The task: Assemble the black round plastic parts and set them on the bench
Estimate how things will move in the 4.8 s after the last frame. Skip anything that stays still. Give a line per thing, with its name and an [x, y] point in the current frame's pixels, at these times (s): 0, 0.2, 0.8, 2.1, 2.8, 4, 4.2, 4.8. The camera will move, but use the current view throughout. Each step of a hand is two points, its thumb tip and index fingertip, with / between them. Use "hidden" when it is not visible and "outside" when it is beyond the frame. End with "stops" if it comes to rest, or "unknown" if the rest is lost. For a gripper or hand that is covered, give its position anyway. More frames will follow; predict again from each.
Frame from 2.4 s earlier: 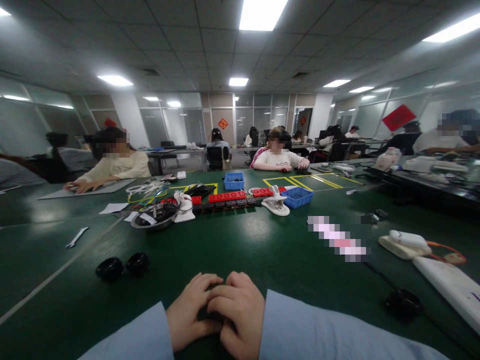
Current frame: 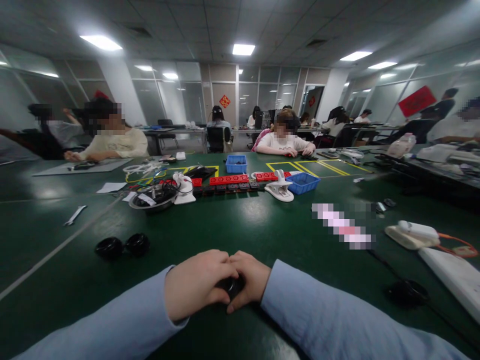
left hand: [226, 300]/[237, 281] [238, 288]/[223, 276] [238, 301]/[235, 274] [247, 277]/[219, 270] [219, 303]/[237, 277] [219, 302]/[235, 281] [225, 303]/[229, 279] [242, 294]/[216, 277]

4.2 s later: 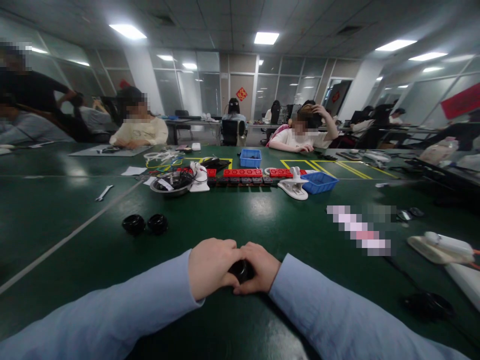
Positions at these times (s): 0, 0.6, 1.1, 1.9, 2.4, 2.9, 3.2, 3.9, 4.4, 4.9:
left hand: [237, 285]/[242, 264] [253, 280]/[229, 261] [229, 280]/[252, 268] [265, 283]/[235, 258] [229, 280]/[250, 271] [249, 280]/[236, 258] [258, 270]/[235, 258] [235, 276]/[245, 259] [233, 281]/[251, 272] [230, 283]/[251, 268]

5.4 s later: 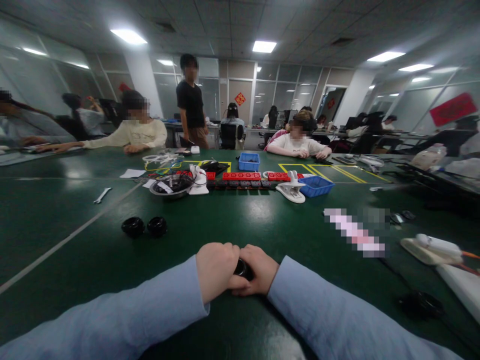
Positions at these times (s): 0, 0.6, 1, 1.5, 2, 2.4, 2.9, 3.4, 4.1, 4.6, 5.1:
left hand: [248, 282]/[232, 261] [232, 280]/[251, 265] [231, 280]/[245, 270] [243, 281]/[232, 262] [255, 275]/[233, 257] [229, 279]/[253, 270] [237, 280]/[244, 268] [246, 280]/[235, 262] [241, 283]/[247, 259] [231, 279]/[250, 266] [246, 280]/[237, 260]

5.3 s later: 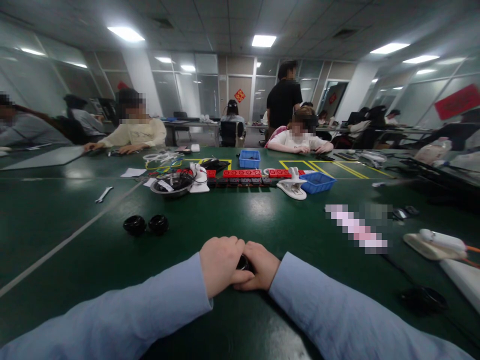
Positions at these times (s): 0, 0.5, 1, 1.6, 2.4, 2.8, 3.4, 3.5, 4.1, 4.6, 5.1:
left hand: [250, 275]/[238, 257] [242, 278]/[249, 255] [236, 275]/[248, 259] [243, 277]/[235, 259] [231, 278]/[253, 261] [235, 277]/[247, 263] [248, 278]/[233, 259] [250, 276]/[232, 259] [245, 279]/[247, 253] [233, 274]/[250, 265] [235, 276]/[242, 264]

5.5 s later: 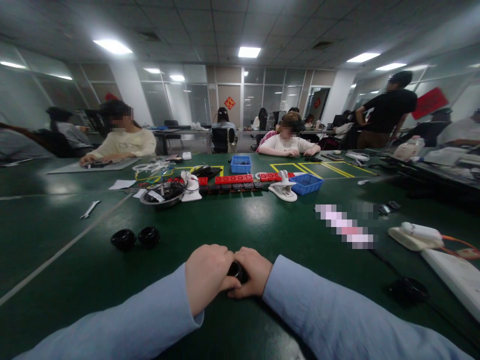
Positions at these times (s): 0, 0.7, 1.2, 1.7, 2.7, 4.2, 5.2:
black round plastic part: [237, 270] [231, 271] [237, 258] [247, 247] [245, 251] stops
black round plastic part: hidden [228, 281] [223, 275] [220, 261] [220, 253] [223, 263] [138, 281]
left hand: [238, 284]/[228, 268] [222, 307]/[226, 258] [233, 295]/[233, 267] [225, 274]/[226, 255] [222, 263]/[227, 241] [228, 279]/[231, 257] [143, 287]/[135, 271]
right hand: [229, 299]/[229, 270] [226, 296]/[226, 249] [229, 271]/[231, 248] [243, 255]/[243, 232] [236, 255]/[238, 242] [237, 254]/[239, 249] [237, 254]/[239, 249]

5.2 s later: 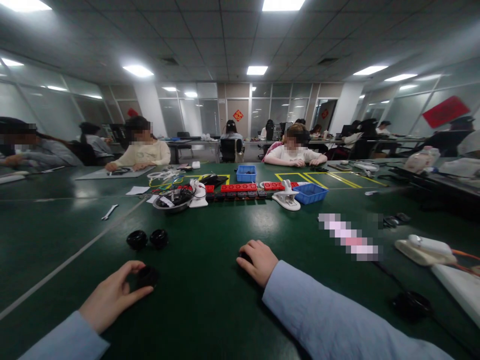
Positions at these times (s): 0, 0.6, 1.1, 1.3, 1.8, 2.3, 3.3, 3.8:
black round plastic part: [147, 277] [115, 262] stops
left hand: [151, 283]/[144, 269] [124, 265]/[114, 257] [112, 256]/[98, 245] [142, 283]/[143, 275] [256, 260]/[259, 271] [258, 277]/[244, 224] [251, 265]/[254, 245] [252, 260]/[253, 242]
right hand: [237, 258]/[240, 254] [238, 258]/[239, 255] [237, 259]/[240, 255] [237, 259]/[240, 254] [245, 258]/[244, 257] [249, 243]/[245, 238] [247, 244]/[245, 241] [249, 248]/[242, 242]

